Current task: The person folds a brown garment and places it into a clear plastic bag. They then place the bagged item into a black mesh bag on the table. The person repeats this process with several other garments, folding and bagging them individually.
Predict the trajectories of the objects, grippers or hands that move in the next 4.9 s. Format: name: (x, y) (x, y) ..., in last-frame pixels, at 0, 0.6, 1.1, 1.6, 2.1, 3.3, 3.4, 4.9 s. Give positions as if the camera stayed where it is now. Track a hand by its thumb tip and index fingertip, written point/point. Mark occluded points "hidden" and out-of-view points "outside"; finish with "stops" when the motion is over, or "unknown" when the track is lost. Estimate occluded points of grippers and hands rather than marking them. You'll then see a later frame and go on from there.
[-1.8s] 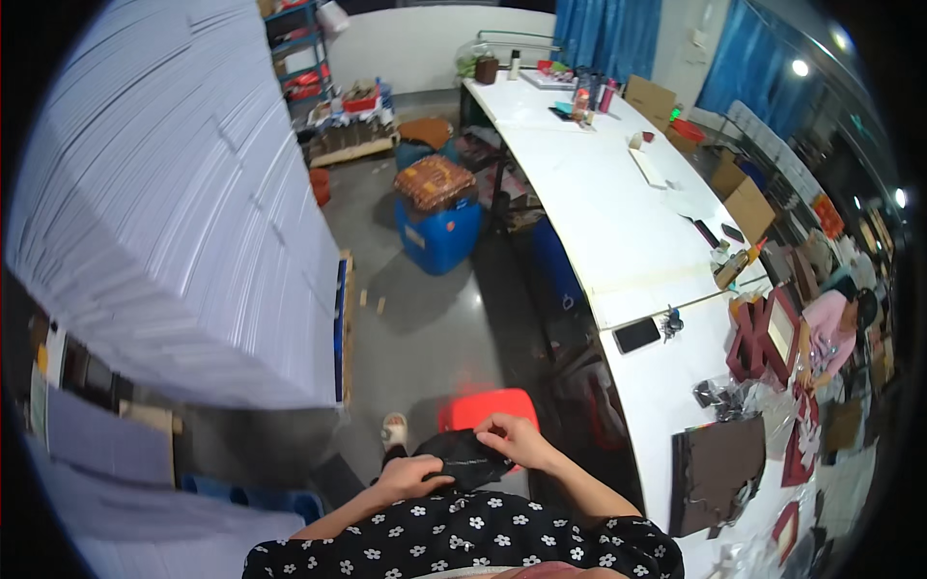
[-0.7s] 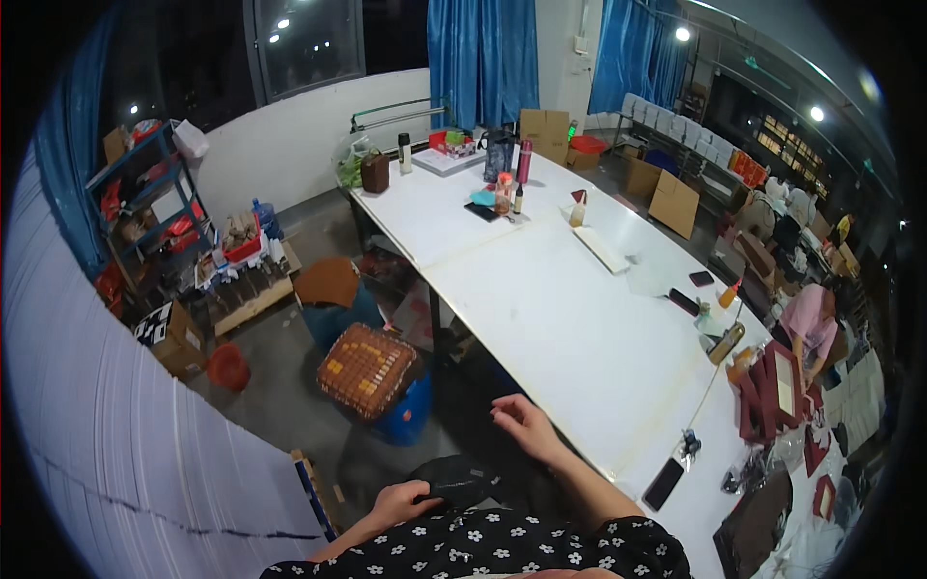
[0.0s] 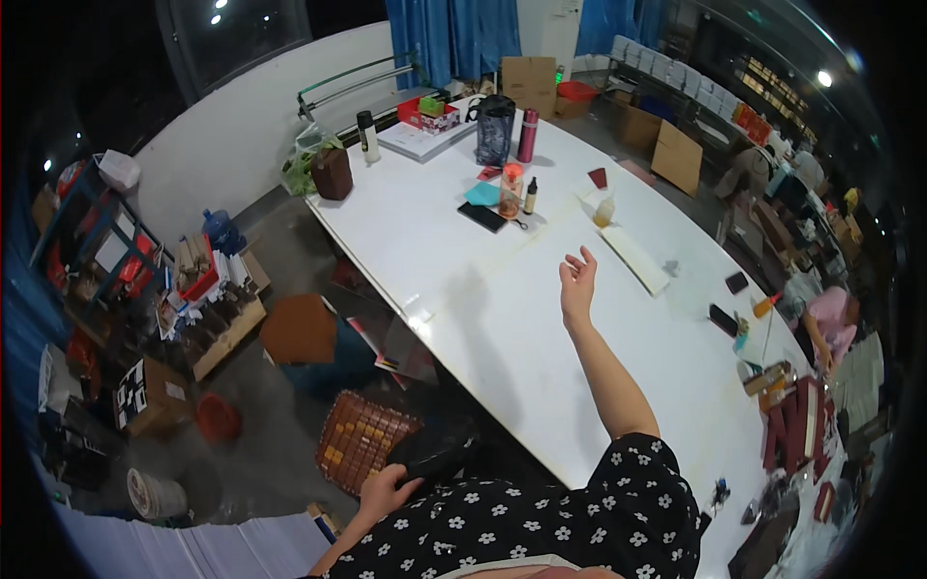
black waist bag: (435, 446) (408, 384) (413, 381) (420, 396) (393, 385) (402, 393) (405, 393) (417, 405)
small spray bottle with black cap: (530, 197) (536, 195) (537, 199) (492, 323) hidden hidden hidden (543, 201)
left hand: (421, 482)/(401, 483) (393, 414)/(377, 416) (398, 405)/(376, 408) (411, 409)/(395, 411) (392, 404)/(380, 410) (392, 406)/(378, 413) (392, 407)/(379, 413) (410, 432)/(393, 438)
right hand: (563, 263)/(582, 247) (529, 198)/(551, 187) (541, 194)/(555, 171) (491, 315)/(448, 377) (418, 324)/(360, 356) (479, 365)/(433, 343) (485, 361)/(441, 341) (537, 217)/(568, 208)

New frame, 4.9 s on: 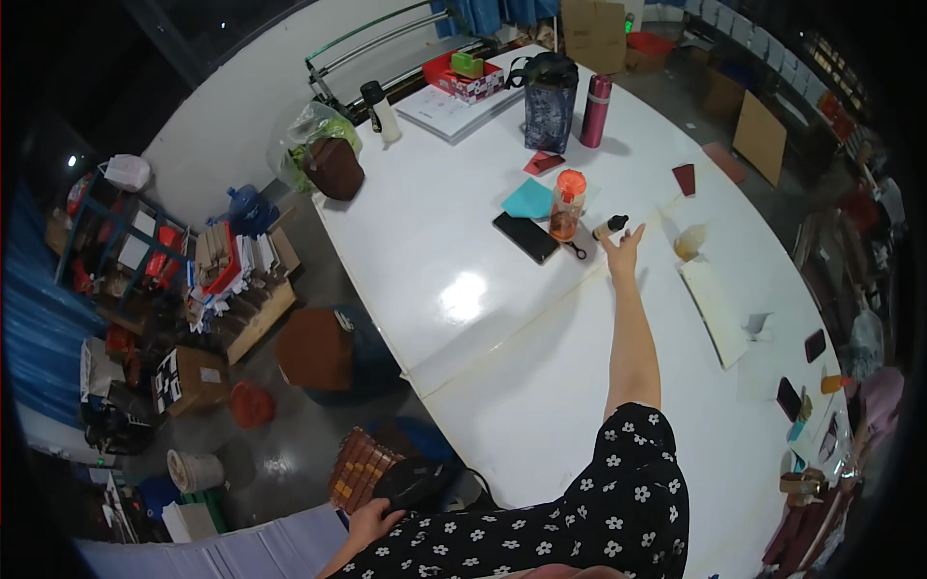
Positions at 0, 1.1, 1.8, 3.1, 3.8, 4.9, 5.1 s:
black waist bag: (416, 482) outside outside hidden hidden hidden hidden
small spray bottle with black cap: (610, 227) (615, 280) stops
left hand: (403, 514)/(387, 514) outside outside outside outside outside outside
right hand: (600, 237)/(643, 226) outside outside unknown

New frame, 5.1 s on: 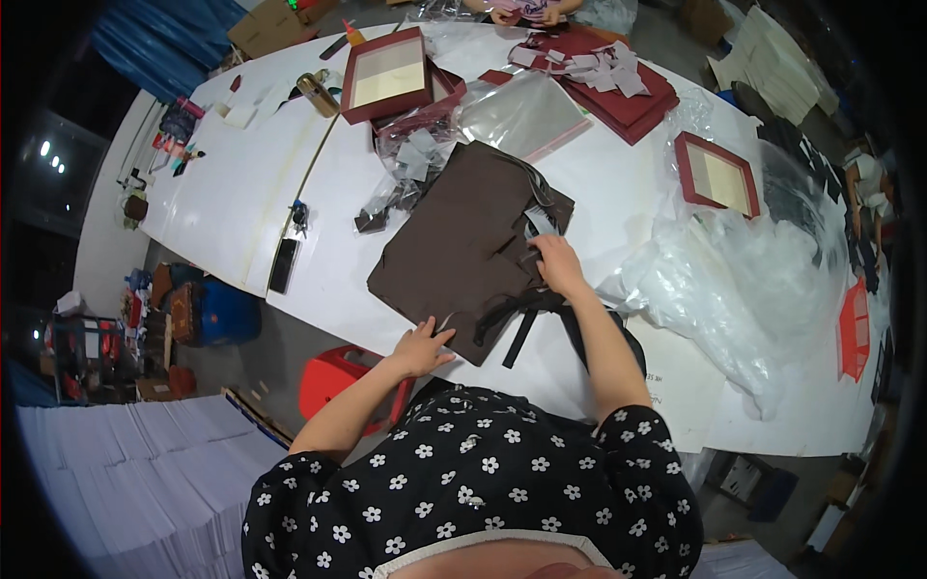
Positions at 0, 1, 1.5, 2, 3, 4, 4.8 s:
bunch of grey-brown fabric strips: (540, 227) (541, 252) (549, 236) (536, 241) (541, 248) (535, 215) (537, 221)
left hand: (453, 357)/(449, 329) (500, 294)/(506, 253) (515, 291)/(515, 246) (528, 312)/(532, 267) (528, 311)/(532, 268) (528, 311)/(538, 275) (529, 304)/(535, 294)
right hand: (539, 264)/(532, 244) (549, 297)/(557, 285) (549, 287)/(548, 270) (536, 314)/(542, 308) (538, 300)/(548, 295) (523, 296)/(534, 280) (529, 298)/(537, 301)

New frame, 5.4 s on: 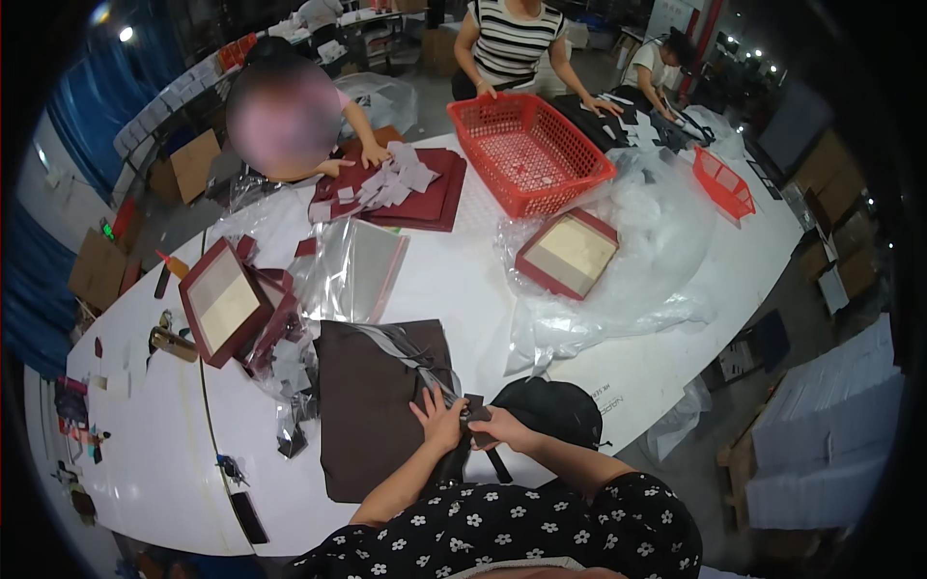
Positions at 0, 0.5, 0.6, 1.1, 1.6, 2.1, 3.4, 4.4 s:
bunch of grey-brown fabric strips: (426, 368) (429, 368) (430, 372) (433, 374) (442, 380) (440, 373) stops
stack of small brown fabric pieces: (477, 417) (459, 418) (457, 416) (461, 414) (478, 436) (539, 366) (304, 381) (281, 388)
left hand: (465, 423)/(466, 401) (463, 431)/(455, 401) (466, 428)/(456, 394) (466, 422)/(467, 407) (472, 431)/(469, 406) (484, 425)/(469, 388) (300, 382)/(297, 386) (421, 447)/(389, 409)
right hand: (472, 424)/(474, 421) (464, 426)/(459, 405) (465, 426)/(456, 405) (462, 424)/(464, 407) (469, 420)/(473, 425) (548, 353)/(537, 344) (438, 421)/(435, 420) (416, 429)/(436, 410)

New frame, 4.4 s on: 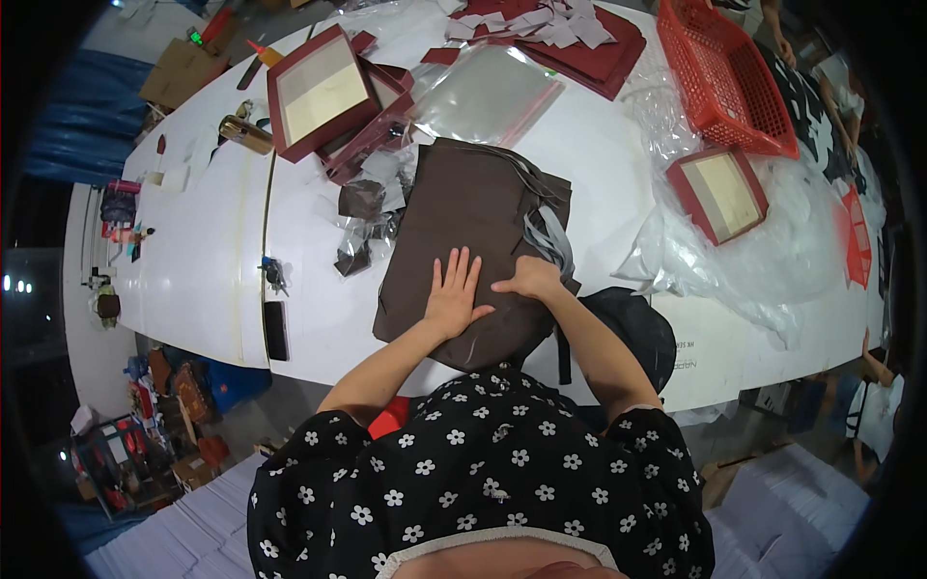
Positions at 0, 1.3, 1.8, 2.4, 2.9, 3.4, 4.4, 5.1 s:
stack of small brown fabric pieces: hidden (515, 275) (574, 282) (552, 234) (521, 171) (532, 283) (505, 271) (441, 175)
left hand: (493, 312)/(477, 258) (516, 316)/(485, 253) (516, 322)/(484, 271) (533, 333)/(506, 278) (533, 329)/(509, 279) (526, 262)/(536, 268) (516, 261)/(518, 266) (444, 149)/(455, 173)
right hand: (496, 290)/(523, 277) (510, 292)/(522, 273) (571, 269)/(560, 266) (519, 267)/(543, 256) (504, 167)/(499, 179) (521, 288)/(542, 271) (502, 279)/(515, 267) (471, 268)/(507, 280)

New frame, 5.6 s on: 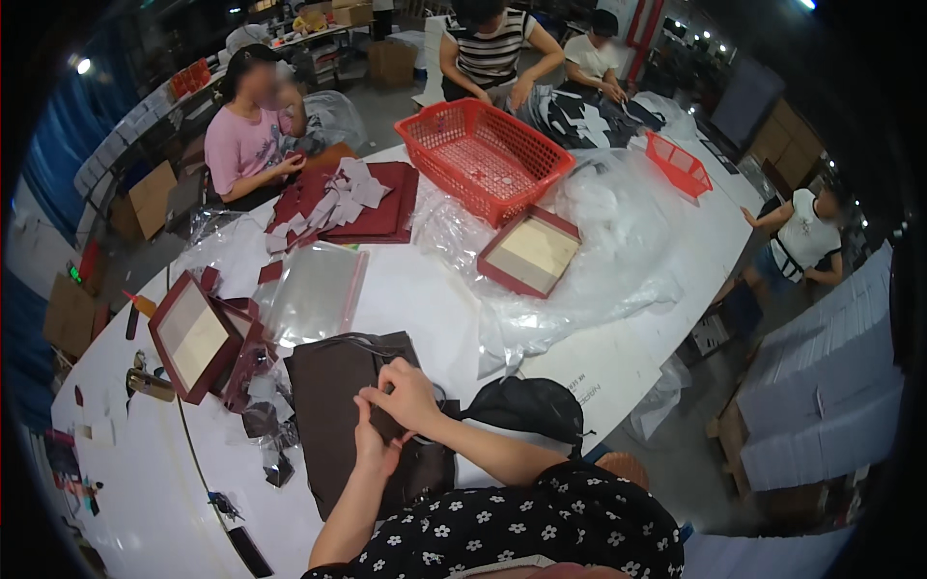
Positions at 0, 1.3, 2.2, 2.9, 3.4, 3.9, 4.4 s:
clear plastic bag of fabric pieces: (269, 427) (276, 413) (284, 422) (235, 429) (220, 414) (236, 422) (249, 428)
stack of small brown fabric pieces: (385, 420) (295, 412) hidden hidden hidden hidden hidden
left hand: (364, 395)/(386, 392) (306, 421)/(285, 414) (276, 458)/(256, 454) (159, 407)/(159, 403) (142, 411)/(148, 415) (147, 408)/(145, 410) (267, 456)/(222, 439)
right hand: (366, 386)/(386, 388) (321, 423)/(310, 405) (308, 406)/(299, 386) (241, 420)/(224, 379) (263, 406)/(244, 369) (294, 368)/(285, 334) (432, 438)/(421, 413)

